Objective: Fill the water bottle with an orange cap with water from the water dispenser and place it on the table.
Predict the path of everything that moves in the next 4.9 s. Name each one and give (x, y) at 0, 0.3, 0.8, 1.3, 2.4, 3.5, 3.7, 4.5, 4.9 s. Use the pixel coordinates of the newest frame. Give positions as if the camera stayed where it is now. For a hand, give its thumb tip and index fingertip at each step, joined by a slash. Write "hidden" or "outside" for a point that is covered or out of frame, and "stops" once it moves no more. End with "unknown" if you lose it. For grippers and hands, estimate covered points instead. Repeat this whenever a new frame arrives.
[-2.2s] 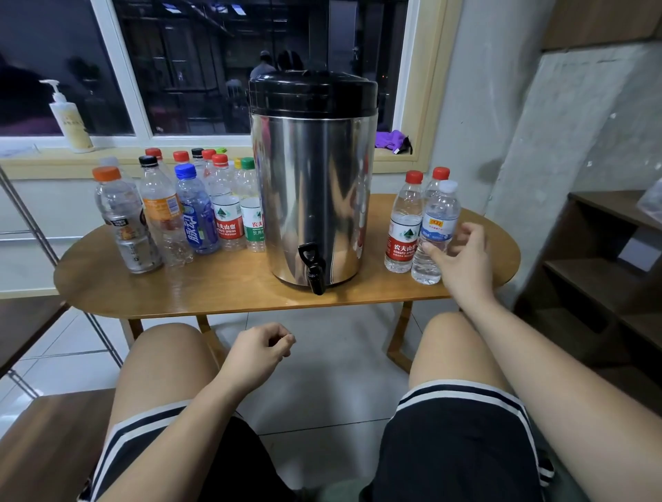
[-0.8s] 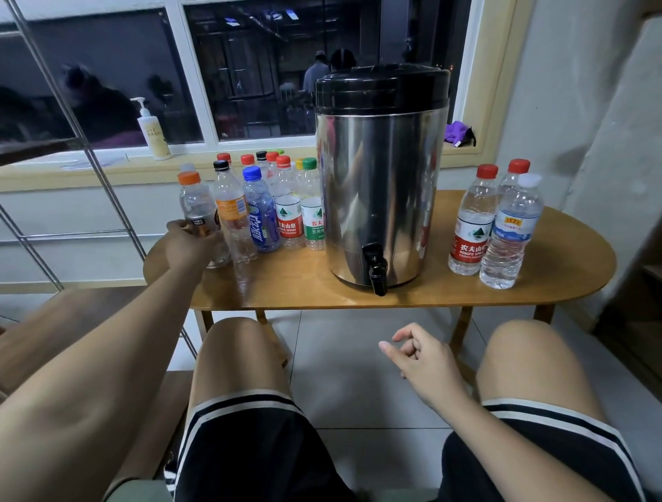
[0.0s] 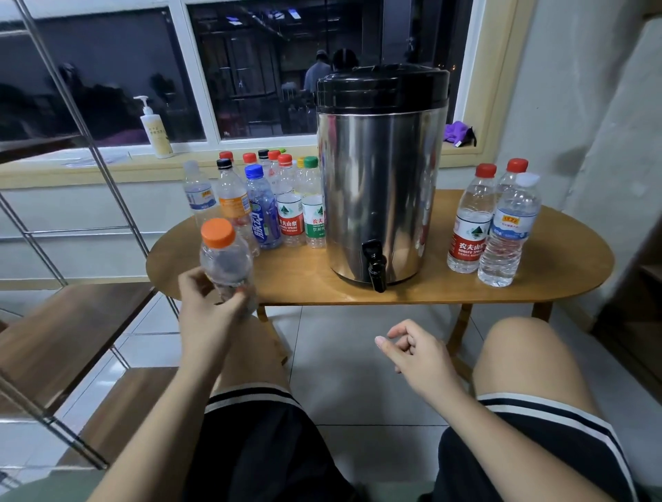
clear sports drink bottle with dark label: (230, 271) (321, 309) (370, 364) (369, 376) (379, 361) (392, 350) stops
orange bottle cap: (217, 232) (303, 260) (352, 309) (337, 332) (340, 336) hidden hidden hidden hidden
left hand: (248, 288)/(218, 276) (340, 326)/(316, 311) (356, 333)/(347, 309) (342, 331)/(344, 318) (348, 341)/(341, 323) (362, 240)/(370, 234) (377, 245)/(373, 251) (371, 260)/(367, 269) (370, 260)/(368, 268)
right hand: (379, 338)/(389, 339) (368, 353)/(378, 330) (364, 390)/(372, 361) (368, 403)/(369, 369) (382, 390)/(380, 345) (382, 375)/(399, 351) (382, 372)/(399, 349) (377, 370)/(395, 348) (375, 373)/(393, 350)

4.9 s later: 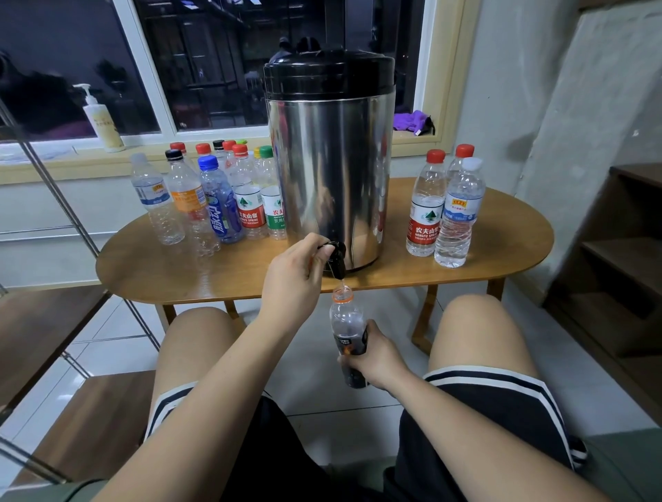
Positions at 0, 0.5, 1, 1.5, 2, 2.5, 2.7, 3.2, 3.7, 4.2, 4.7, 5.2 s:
left hand: (325, 247)/(324, 255) (326, 248)/(324, 257) (326, 248)/(325, 254) (327, 263)/(327, 262) (329, 268)/(328, 259) (342, 267)/(331, 255) (331, 252)/(325, 251) (332, 246)/(326, 249) (327, 242)/(325, 250) stops

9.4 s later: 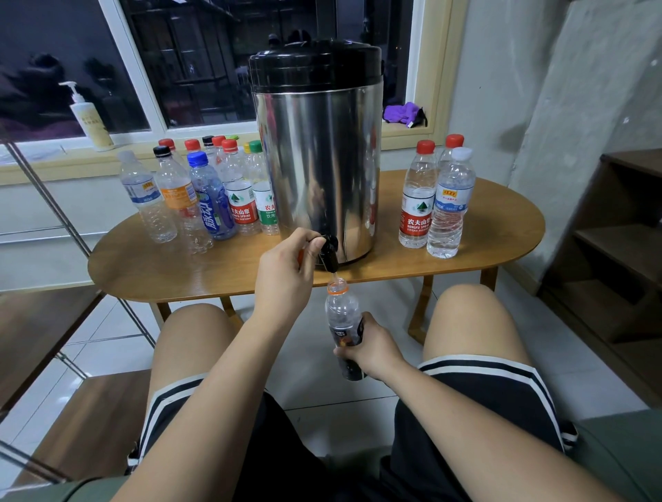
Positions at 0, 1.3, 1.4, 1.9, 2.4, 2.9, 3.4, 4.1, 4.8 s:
clear sports drink bottle with dark label: (344, 329) (344, 327) (344, 326) (345, 326) (343, 325) (339, 329) (332, 339) (330, 339) (342, 331)
orange bottle cap: hidden hidden hidden hidden hidden (289, 298) (315, 295) (313, 298) (323, 291)
left hand: (317, 239)/(317, 245) (317, 238)/(317, 246) (317, 238)/(317, 245) (319, 221)/(317, 232) (305, 218)/(310, 236) (301, 292)/(306, 286) (331, 306)/(318, 283) (323, 313)/(326, 291) (336, 301)/(331, 285)
right hand: (334, 350)/(352, 329) (334, 348)/(352, 327) (335, 349)/(352, 327) (335, 348)/(352, 328) (332, 347)/(350, 326) (328, 352)/(344, 329) (323, 362)/(337, 333) (326, 363)/(338, 336) (337, 356)/(347, 324)

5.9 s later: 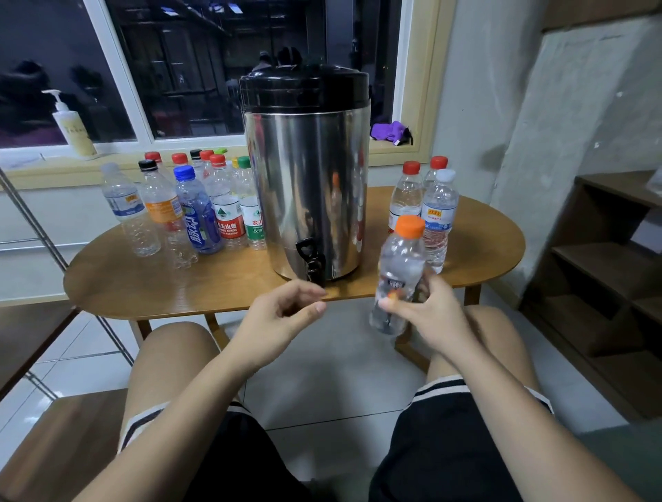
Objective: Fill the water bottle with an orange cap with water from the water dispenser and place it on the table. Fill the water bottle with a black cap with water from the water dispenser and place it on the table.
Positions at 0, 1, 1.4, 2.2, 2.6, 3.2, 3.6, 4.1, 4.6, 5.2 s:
clear sports drink bottle with dark label: (398, 277) (405, 223) (401, 217) stops
orange bottle cap: (410, 226) (411, 174) (407, 170) stops
clear bottle with orange label: (167, 214) (167, 214) (167, 214) (165, 213) (171, 225) (306, 347) (313, 376) (317, 385) (323, 369) (333, 359)
black bottle cap: (147, 165) (147, 165) (147, 165) (146, 164) (139, 171) (302, 294) (285, 336) (284, 353) (287, 348) hidden
left hand: (323, 305)/(325, 295) (319, 343)/(320, 346) (277, 288)/(273, 290) (193, 233)/(169, 227) (204, 245)/(184, 248) (318, 380)/(307, 361) (285, 341)/(289, 317) (290, 347)/(298, 335) (291, 354)/(302, 330) (275, 337)/(272, 357)
right hand: (381, 306)/(397, 276) (389, 256)/(415, 255) (384, 248)/(413, 242) (359, 275)/(386, 263) (338, 294)/(355, 285) (300, 367)/(310, 341) (305, 395)/(317, 353) (311, 403)/(319, 363) (318, 387)/(328, 348) (322, 373)/(338, 340)

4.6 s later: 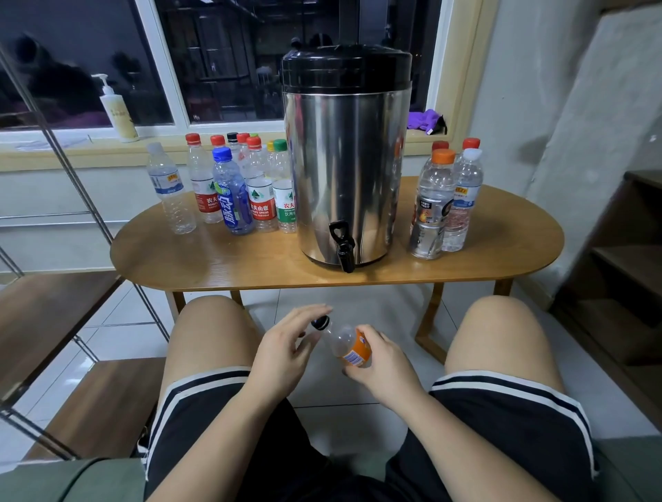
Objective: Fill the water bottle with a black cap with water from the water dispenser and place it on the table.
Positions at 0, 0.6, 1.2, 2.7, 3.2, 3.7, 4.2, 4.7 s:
clear bottle with orange label: (352, 347) (359, 339) (361, 322) (359, 326) stops
left hand: (319, 333)/(330, 310) (304, 316)/(300, 335) (320, 243)/(326, 238) (340, 227)/(338, 238) (342, 229)/(338, 239) (341, 236)/(336, 248) stops
right hand: (342, 367)/(353, 331) (347, 354)/(363, 324) (344, 328)/(363, 312) (342, 332)/(361, 313) stops

